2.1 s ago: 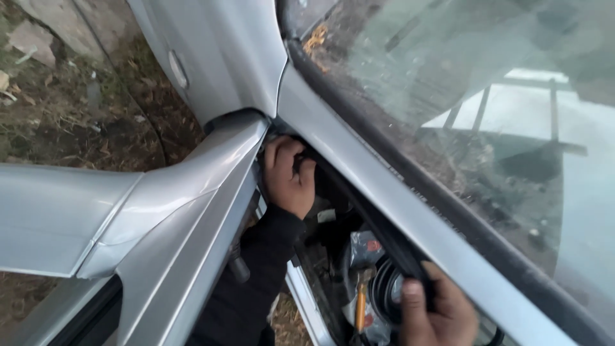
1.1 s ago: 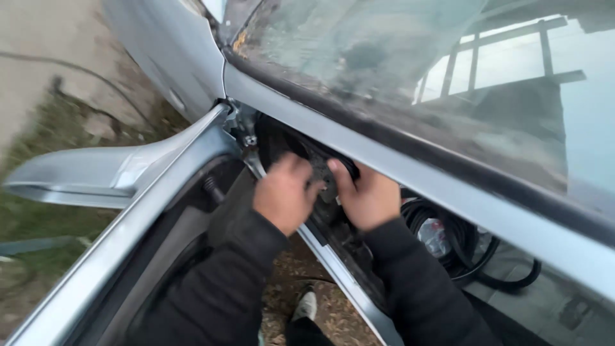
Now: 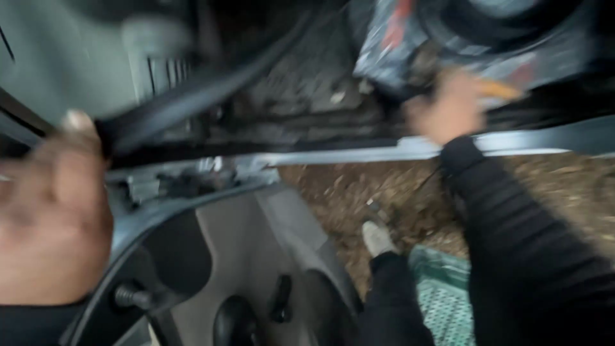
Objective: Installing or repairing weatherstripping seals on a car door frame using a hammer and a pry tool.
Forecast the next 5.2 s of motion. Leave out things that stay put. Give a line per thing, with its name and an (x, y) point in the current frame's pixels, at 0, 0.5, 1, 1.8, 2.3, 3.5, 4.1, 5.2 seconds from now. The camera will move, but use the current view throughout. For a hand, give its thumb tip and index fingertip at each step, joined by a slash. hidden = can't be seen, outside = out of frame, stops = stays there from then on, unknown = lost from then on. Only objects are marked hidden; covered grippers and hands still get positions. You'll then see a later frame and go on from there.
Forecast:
black rubber weatherstrip seal: (192, 96) (221, 84) (246, 74) (289, 73) (299, 71) (315, 85) (284, 88) (325, 114)
hammer with orange handle: (466, 85) (391, 142) (320, 196) (212, 196) (204, 185) (225, 176) (217, 186) hidden

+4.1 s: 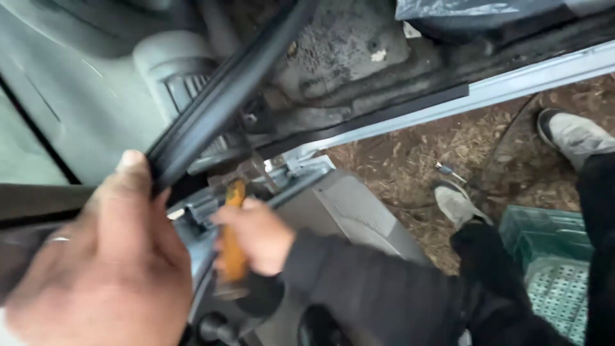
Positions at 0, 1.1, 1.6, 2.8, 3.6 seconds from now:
black rubber weatherstrip seal: (226, 96) (327, 120) (370, 119) (383, 129) (371, 133)
hammer with orange handle: (234, 216) hidden (256, 215) (265, 219) (267, 211)
left hand: (145, 196)/(127, 164) (185, 196)/(181, 196) (199, 210)/(195, 201) (217, 225)/(210, 203) (219, 229)/(208, 212)
right hand: (220, 210)/(222, 213) (290, 214)/(279, 199) (292, 212)/(281, 198) (287, 210)/(273, 199) (289, 207)/(278, 199)

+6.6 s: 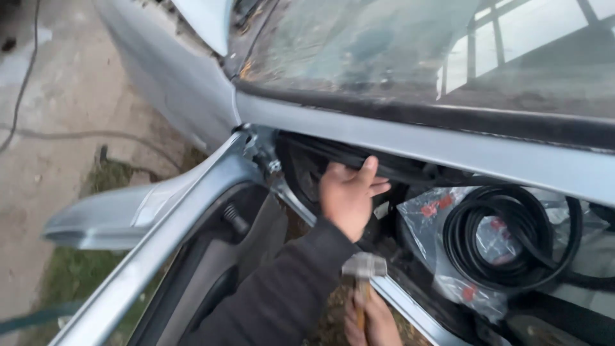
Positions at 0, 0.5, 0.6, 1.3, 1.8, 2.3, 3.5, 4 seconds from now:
black rubber weatherstrip seal: (394, 171) (378, 160) (378, 152) (345, 157) (339, 150) (339, 148) (352, 145) (352, 159)
hammer with orange handle: (362, 288) (322, 176) (315, 177) (286, 183) (284, 190) (289, 185) (297, 186) (308, 186)
left hand: (373, 166)/(368, 164) (363, 146)/(346, 145) (363, 145)/(346, 147) (348, 143)/(326, 148) (337, 130)/(320, 142) (334, 130)/(319, 145) (343, 133)/(320, 122) (340, 146)/(316, 140)
right hand: (365, 303)/(354, 298) (308, 235)/(291, 236) (308, 199)/(294, 202) (281, 159)/(286, 171) (281, 161)/(286, 175) (287, 158)/(288, 168) (297, 169)/(299, 184) (306, 178)/(305, 188)

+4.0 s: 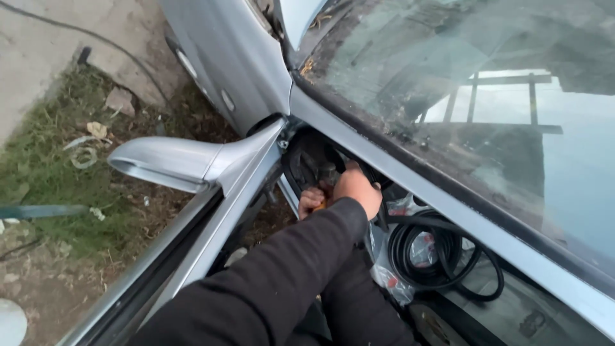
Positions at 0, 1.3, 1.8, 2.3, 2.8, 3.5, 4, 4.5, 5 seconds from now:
black rubber weatherstrip seal: (381, 197) (385, 199) (383, 195) (392, 203) (380, 194) (381, 191) (385, 186) (392, 193) (391, 195)
hammer with orange handle: (325, 194) (319, 194) (315, 192) (322, 203) (318, 208) (311, 205) (311, 188) (306, 185) (313, 188)
left hand: (375, 185)/(355, 171) (375, 183)/(363, 184) (378, 183)/(363, 179) (377, 174)/(370, 180) (380, 178)/(369, 171) (359, 170)/(365, 167) (376, 165)/(378, 173) (380, 173)/(379, 178) (381, 179)/(379, 180)
right hand: (325, 186)/(323, 196) (324, 175)/(322, 185) (322, 169)/(322, 181) (333, 179)/(329, 181) (332, 199)/(327, 201) (327, 184)/(321, 187) (315, 167)/(314, 182) (308, 161)/(309, 175) (312, 165)/(317, 179)

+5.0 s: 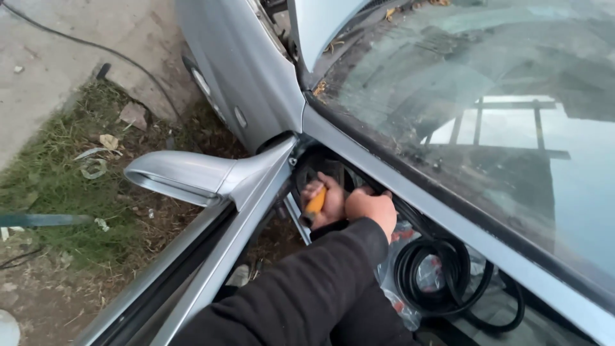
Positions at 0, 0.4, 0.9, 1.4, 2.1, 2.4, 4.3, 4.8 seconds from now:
hammer with orange handle: (319, 197) (310, 188) (308, 189) (325, 205) (331, 198) (328, 212) hidden hidden
left hand: (389, 190)/(387, 190) (387, 190)/(385, 187) (387, 186)/(386, 186) (388, 192)/(386, 185) (385, 186)/(376, 181) (381, 190)/(373, 186) (288, 234)/(286, 237) (292, 230)/(280, 231)
right hand: (319, 174)/(323, 188) (309, 172)/(315, 181) (306, 172)/(311, 185) (315, 200)/(319, 211) (335, 194)/(333, 199) (349, 192)/(348, 195) unknown

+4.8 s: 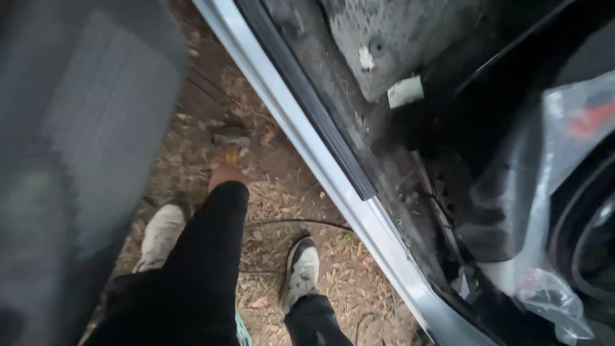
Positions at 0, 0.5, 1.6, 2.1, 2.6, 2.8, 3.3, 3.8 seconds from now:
left hand: (244, 173)/(219, 171) outside unknown

